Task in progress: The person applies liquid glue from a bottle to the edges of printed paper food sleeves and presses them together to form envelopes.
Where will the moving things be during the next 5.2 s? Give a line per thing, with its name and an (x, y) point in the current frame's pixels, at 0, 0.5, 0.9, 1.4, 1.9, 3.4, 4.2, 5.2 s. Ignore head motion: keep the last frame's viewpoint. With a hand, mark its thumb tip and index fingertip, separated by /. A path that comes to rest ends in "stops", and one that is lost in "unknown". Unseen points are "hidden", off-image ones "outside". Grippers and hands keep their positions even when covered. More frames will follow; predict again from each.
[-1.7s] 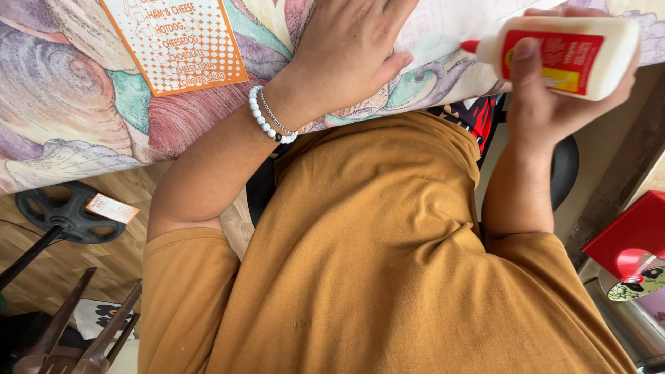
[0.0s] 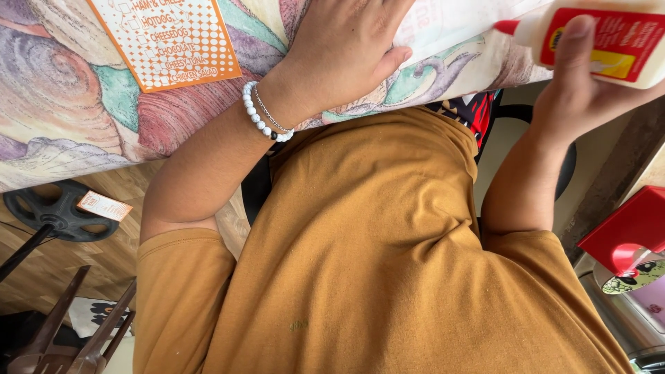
white glue bottle with red cap: (594, 44) (636, 31) (653, 29) outside outside stops
orange and white printed paper sleeve: hidden hidden (442, 18) outside outside (488, 3) (591, 72) (608, 101)
right hand: (583, 28)/outside (645, 3)/outside outside outside outside (543, 24)/outside (638, 58)/outside outside

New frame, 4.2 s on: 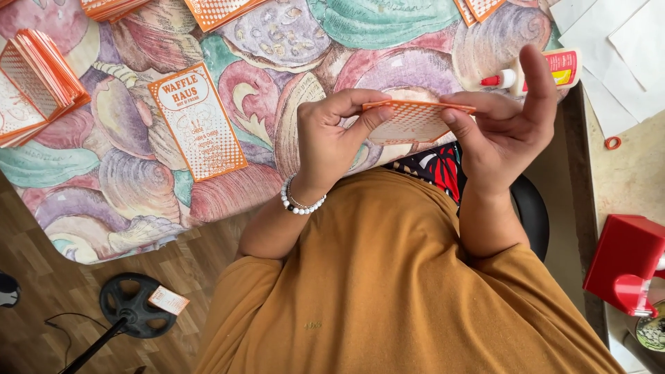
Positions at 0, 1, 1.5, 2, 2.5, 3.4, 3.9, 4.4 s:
orange and white printed paper sleeve: (414, 119) (403, 128) (388, 120) (426, 131) (416, 131) (390, 114) (345, 106) (351, 119)
left hand: (390, 108)/(385, 99) (378, 128)/(379, 124) (345, 127)/(330, 90) (351, 113)/(348, 111) (337, 110)/(335, 108) (349, 111)/(351, 110) (295, 90)/(294, 99) (288, 101)/(286, 108)
right hand: (444, 109)/(532, 55) (445, 101)/(453, 101) (405, 111)/(451, 44) (483, 129)/(529, 87) (489, 123)/(561, 76) (397, 140)/(414, 79) (543, 60)/(522, 62) (429, 80)/(421, 82)

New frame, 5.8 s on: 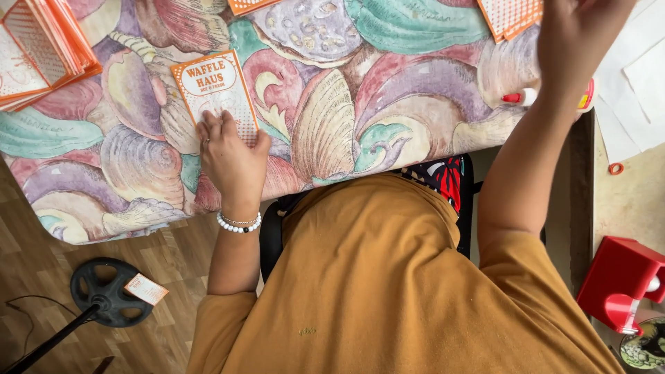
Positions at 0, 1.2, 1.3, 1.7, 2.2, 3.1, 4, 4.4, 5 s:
white glue bottle with red cap: (561, 97) (561, 97) (561, 97) (561, 97) (561, 97) (561, 97) (562, 85) (509, 119) (439, 118)
orange and white printed paper sleeve: (218, 102) (390, 109) (391, 108) (388, 83) (405, 63) (416, 58) (423, 64) (420, 68) (425, 75)
left hand: (256, 134)/(227, 114) (372, 95)/(353, 67) (373, 91)/(359, 76) (344, 102)/(335, 98) (398, 106)/(423, 84) (392, 108)/(433, 106) (399, 95)/(430, 91) (404, 111)/(430, 91) (395, 124)/(427, 90)

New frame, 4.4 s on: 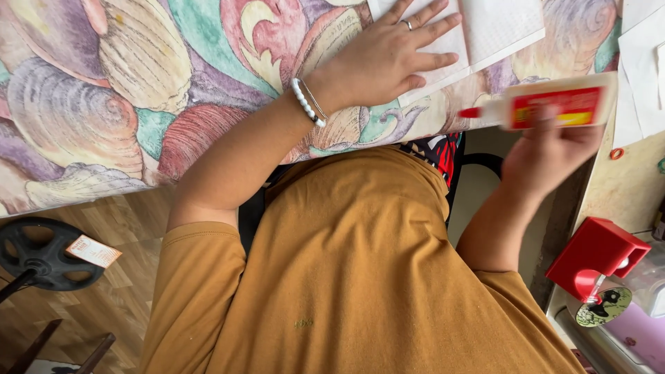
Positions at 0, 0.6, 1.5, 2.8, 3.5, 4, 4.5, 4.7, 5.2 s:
white glue bottle with red cap: (547, 106) (483, 101) (473, 106) (532, 93) (461, 112) (542, 90) (542, 94) (551, 96) (584, 92)
orange and white printed paper sleeve: (462, 31) (471, 42) (467, 51) (461, 58) (461, 63) (456, 65) (456, 69) (454, 70) (415, 59)
left hand: (422, 81)/(455, 59) (407, 93)/(451, 57) (407, 92)/(458, 50) (399, 81)/(467, 40) (403, 89)/(461, 46) (402, 89)/(461, 47) (404, 93)/(455, 51) (398, 90)/(452, 55) (415, 88)/(438, 66)
right hand: (548, 101)/(569, 102) (469, 99)/(517, 90) (463, 104)/(519, 92) (525, 86)/(593, 87) (453, 110)/(504, 99) (547, 83)/(601, 89) (544, 88)/(598, 96) (564, 91)/(605, 95) (580, 82)/(633, 86)

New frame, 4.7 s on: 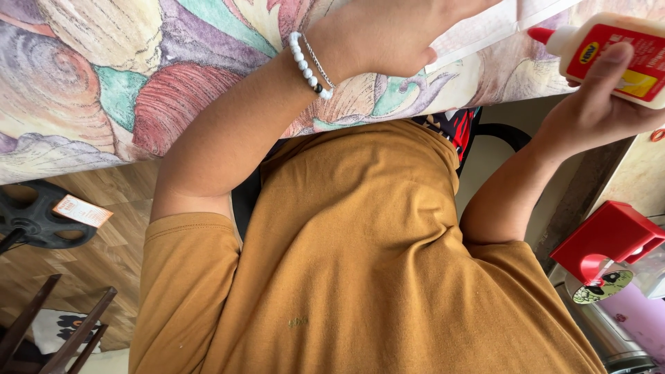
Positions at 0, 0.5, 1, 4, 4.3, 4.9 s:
white glue bottle with red cap: (611, 59) (643, 54) (638, 25) (546, 75) (608, 70) (654, 75)
orange and white printed paper sleeve: (499, 21) (449, 2) outside (537, 21) (525, 27) (525, 30)
left hand: (424, 45)/outside (445, 42)/(477, 14) (425, 42)/(483, 15) (452, 45)/(507, 4) (448, 45)/(485, 15) (445, 45)/(461, 30)
right hand: (624, 52)/outside (647, 41)/outside (630, 12)/outside (532, 66)/(604, 53) (599, 58)/outside (653, 65)/outside

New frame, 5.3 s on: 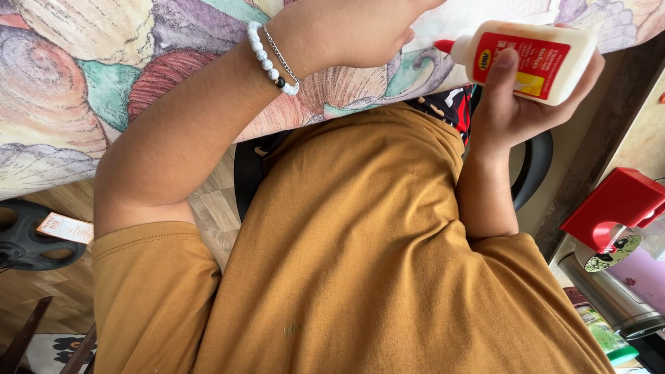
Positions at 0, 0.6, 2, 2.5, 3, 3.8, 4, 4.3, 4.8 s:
white glue bottle with red cap: (525, 61) (591, 48) (608, 50) (589, 60) (560, 87) (566, 73) stops
orange and white printed paper sleeve: (478, 15) (466, 16) hidden hidden hidden hidden (432, 39) (451, 52) (480, 34)
right hand: (512, 49)/(583, 48) (601, 41)/(641, 44) (628, 48)/(644, 45) (593, 45)/(628, 50) (570, 83)/(601, 89) (544, 90)/(514, 106) (514, 95)/(502, 111) (478, 126)/(482, 124) (528, 130)/(584, 71)

